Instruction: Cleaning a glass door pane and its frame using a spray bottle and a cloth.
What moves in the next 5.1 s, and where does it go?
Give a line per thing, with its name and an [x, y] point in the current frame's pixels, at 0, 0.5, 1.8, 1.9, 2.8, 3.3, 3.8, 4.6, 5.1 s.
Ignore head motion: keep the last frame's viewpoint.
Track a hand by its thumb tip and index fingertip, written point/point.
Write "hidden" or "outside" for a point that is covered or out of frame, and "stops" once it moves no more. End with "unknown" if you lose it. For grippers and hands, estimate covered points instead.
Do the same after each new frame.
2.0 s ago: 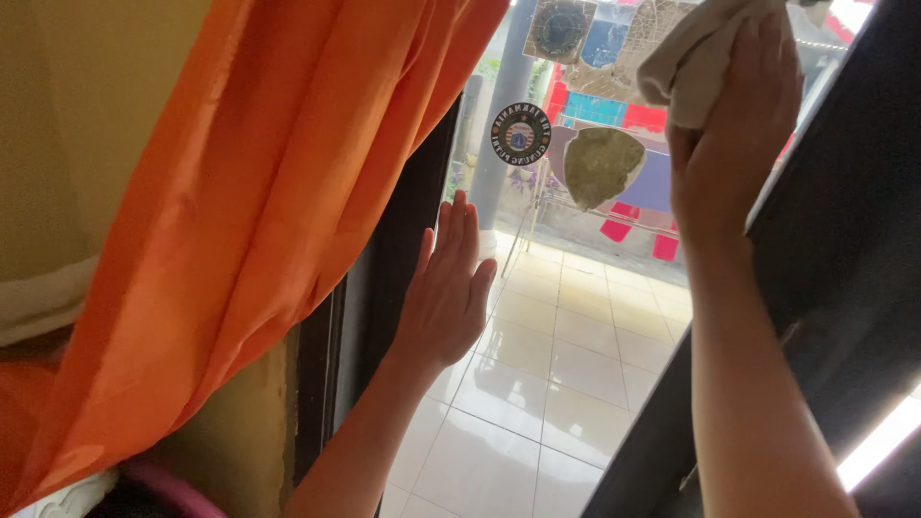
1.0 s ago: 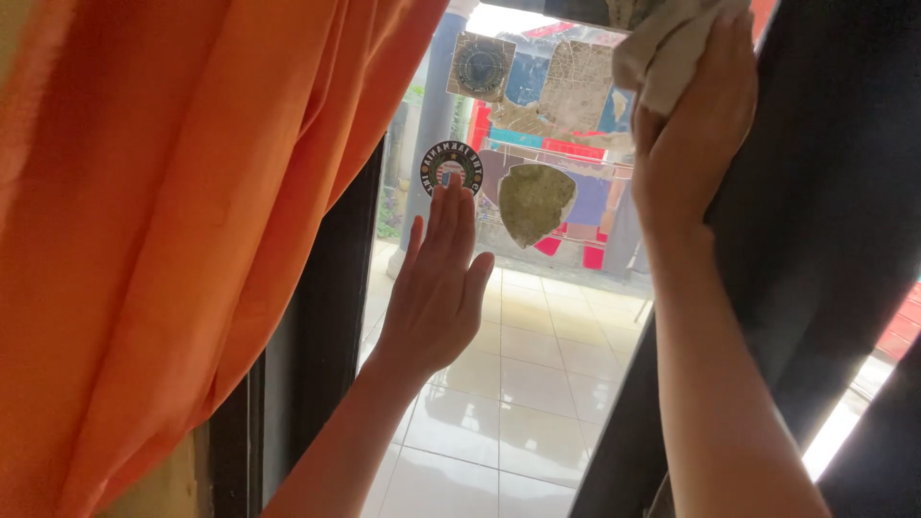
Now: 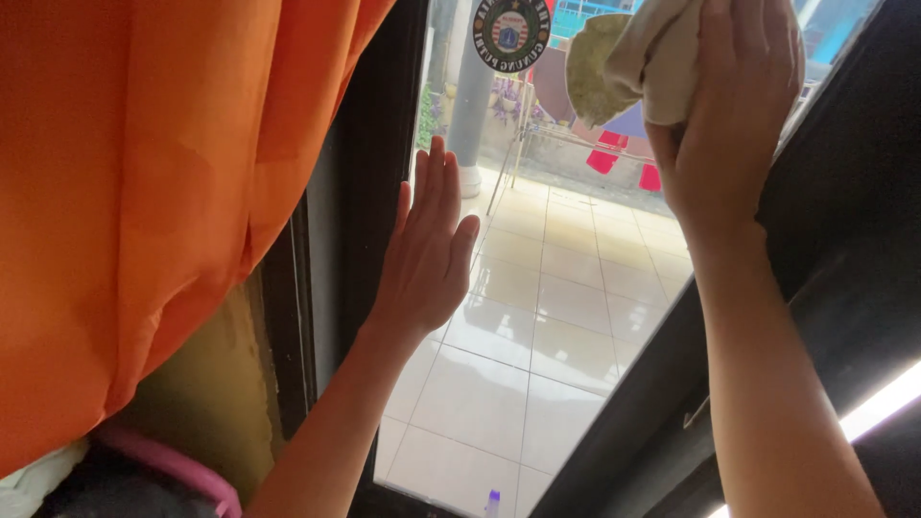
folded off-white cloth: [676, 55] [612, 167] [512, 290] [534, 225] [450, 317] [405, 237] [389, 307] [385, 353] [440, 264]
left hand: [471, 217]/[447, 151] [479, 278]/[452, 215] [408, 353]/[375, 296] [405, 358]/[371, 301] [375, 380]/[343, 322] [363, 394]/[328, 337] [349, 400]/[316, 343] [355, 404]/[323, 347] [358, 404]/[324, 350]
right hand: [647, 93]/outside [586, 206]/[616, 154] [519, 309]/[501, 285] [523, 269]/[525, 229] [466, 328]/[435, 315] [406, 273]/[385, 247] [418, 318]/[375, 316] [412, 367]/[375, 358] [451, 292]/[429, 269]

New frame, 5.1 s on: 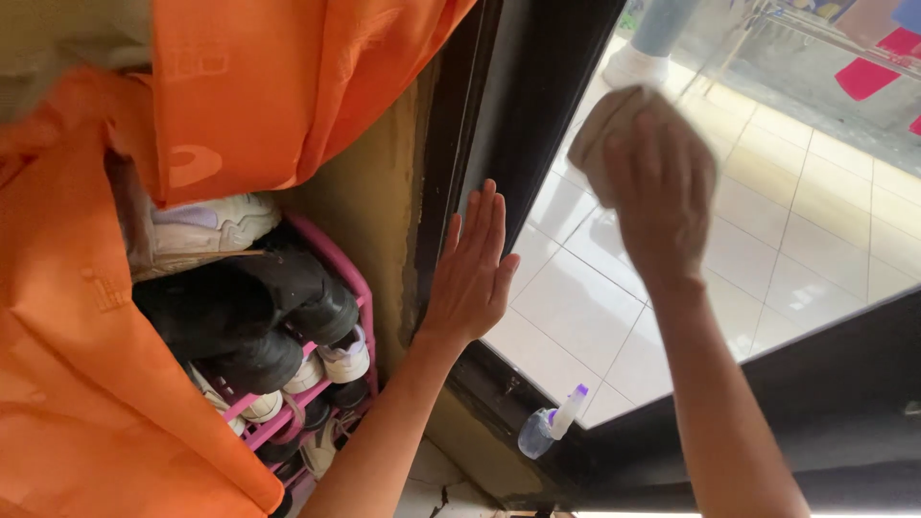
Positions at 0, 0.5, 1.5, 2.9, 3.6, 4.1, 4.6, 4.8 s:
folded off-white cloth: [627, 141] [544, 262] [545, 264] [873, 73] [598, 243] [713, 68] outside [672, 38]
left hand: [514, 250]/[495, 193] [516, 252]/[498, 196] [517, 258]/[501, 202] [555, 268]/[542, 209] [553, 267]/[538, 206] [553, 258]/[537, 194] stops
right hand: [623, 178]/[617, 141] [557, 277]/[530, 257] [556, 278]/[535, 262] [812, 100]/[857, 39] [593, 262]/[566, 250] [695, 121]/[684, 83] outside [655, 85]/[642, 45]

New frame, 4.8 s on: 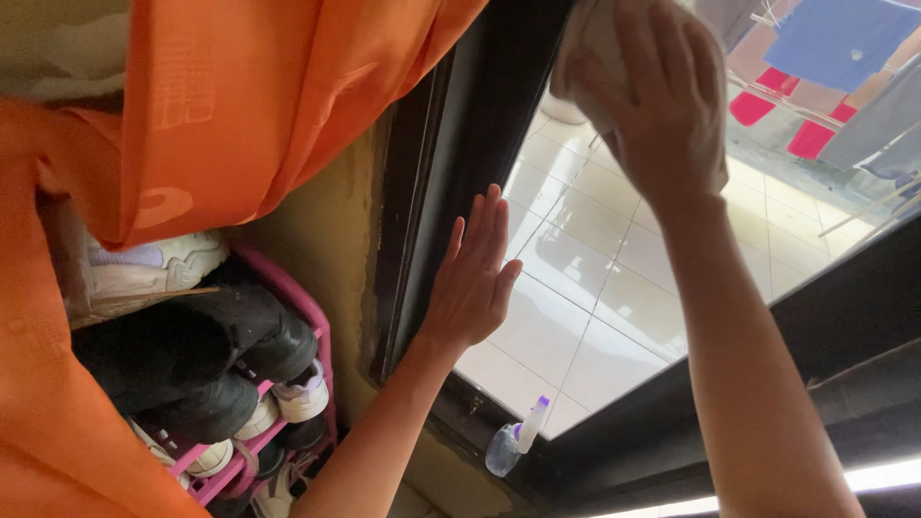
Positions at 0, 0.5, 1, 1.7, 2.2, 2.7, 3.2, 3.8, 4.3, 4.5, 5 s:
folded off-white cloth: [612, 60] [531, 204] [573, 141] [920, 3] outside [734, 193] outside outside [797, 214] [751, 245] [659, 303]
left hand: [517, 258]/[498, 197] [500, 263]/[482, 207] [494, 258]/[476, 202] [539, 237]/[523, 176] [575, 239]/[562, 178] [612, 254]/[601, 192] [641, 254]/[633, 192] [633, 261]/[623, 200] [623, 279]/[611, 220] [614, 285]/[603, 226] [601, 298]/[589, 239]
right hand: [600, 102]/[587, 66] [526, 227]/[495, 210] [573, 161]/[547, 135] outside [873, 36]/outside [699, 221]/[712, 194] outside [913, 90]/outside [774, 230]/[799, 211] [725, 260]/[739, 247] [647, 318]/[641, 308]

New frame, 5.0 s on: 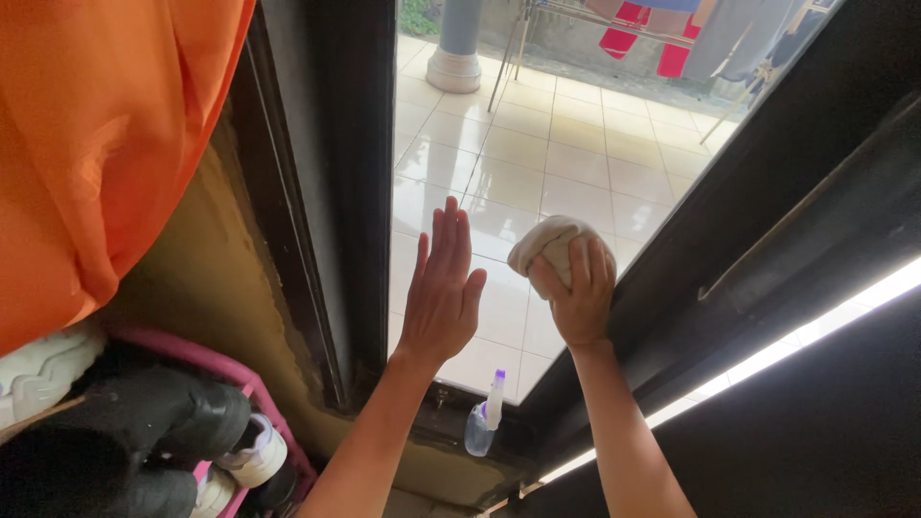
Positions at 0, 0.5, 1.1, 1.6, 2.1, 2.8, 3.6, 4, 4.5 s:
folded off-white cloth: [554, 250] [559, 227] [514, 250] [494, 273] [454, 234] [488, 208] [400, 299] [423, 267] [384, 308]
left hand: [482, 266]/[457, 210] [474, 273]/[450, 220] [448, 286]/[423, 233] [414, 300]/[386, 249] [388, 306]/[359, 256] [375, 313]/[344, 267] [348, 323]/[317, 280] [345, 329]/[315, 287] [349, 334]/[317, 295]
right hand: [549, 268]/[538, 260] [552, 247]/[541, 236] [513, 270]/[490, 259] [498, 288]/[470, 285] [461, 245]/[426, 244] [473, 236]/[457, 224] [409, 315]/[375, 301] [432, 288]/[398, 287] [389, 325]/[359, 307]

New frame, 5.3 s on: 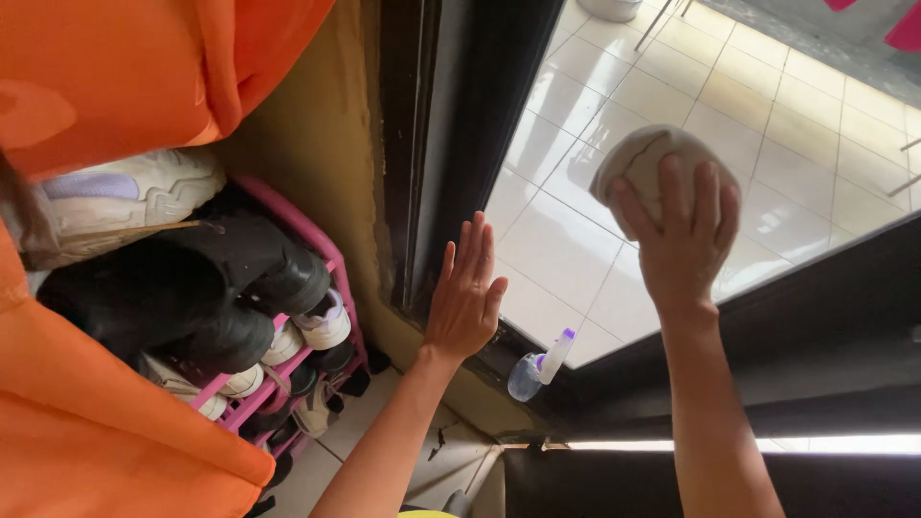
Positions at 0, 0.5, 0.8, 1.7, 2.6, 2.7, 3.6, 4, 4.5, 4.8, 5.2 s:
folded off-white cloth: [656, 173] [574, 290] [653, 246] [640, 294] [642, 284] [638, 285] [629, 291] [627, 296] [617, 297] stops
clear spray bottle with purple nozzle: [535, 370] [535, 370] [535, 370] [535, 370] [535, 370] [535, 370] [528, 351] [516, 346] [490, 321] [490, 312] [497, 307]
left hand: [503, 276]/[485, 225] [518, 288]/[502, 236] [536, 298]/[524, 248] [564, 344]/[552, 294] [562, 364]/[551, 327] [567, 364]/[552, 330] [534, 353]/[523, 340] [514, 340]/[504, 327] [486, 322]/[475, 306] [482, 314]/[472, 298] [489, 306]/[478, 291]
right hand: [629, 203]/[618, 183] [580, 313]/[549, 298] [653, 263]/[618, 250] [634, 313]/[612, 295] [639, 306]/[611, 287] [638, 308]/[607, 287] [629, 310]/[597, 292] [626, 311]/[597, 294] [616, 310]/[588, 292] [611, 307]/[582, 294] [614, 306]/[580, 291]

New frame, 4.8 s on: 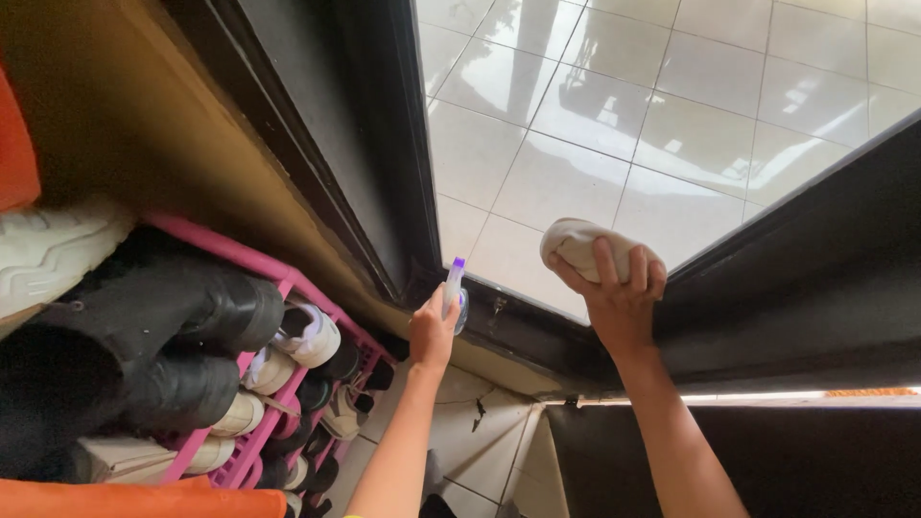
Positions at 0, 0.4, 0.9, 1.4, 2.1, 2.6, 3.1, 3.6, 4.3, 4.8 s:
folded off-white cloth: [590, 252] [587, 250] [583, 241] [570, 244] [553, 293] [549, 274] [549, 297] [534, 282] [563, 299] [554, 296]
clear spray bottle with purple nozzle: [453, 299] [455, 291] [456, 272] [461, 259] [470, 233] stops
left hand: [455, 299]/[443, 283] [460, 288]/[448, 274] [464, 277]/[441, 253] [494, 278]/[468, 237] [504, 294]/[472, 246] [509, 296]/[478, 250] [507, 296]/[477, 251] [506, 299]/[476, 254] stops
right hand: [592, 263]/[551, 256] [594, 260]/[548, 254] [581, 251]/[545, 245] [583, 260]/[532, 245] [551, 306]/[521, 292] [558, 283]/[517, 272] [558, 306]/[520, 296] [529, 292]/[499, 268] [565, 311]/[537, 292] [556, 305]/[528, 287]

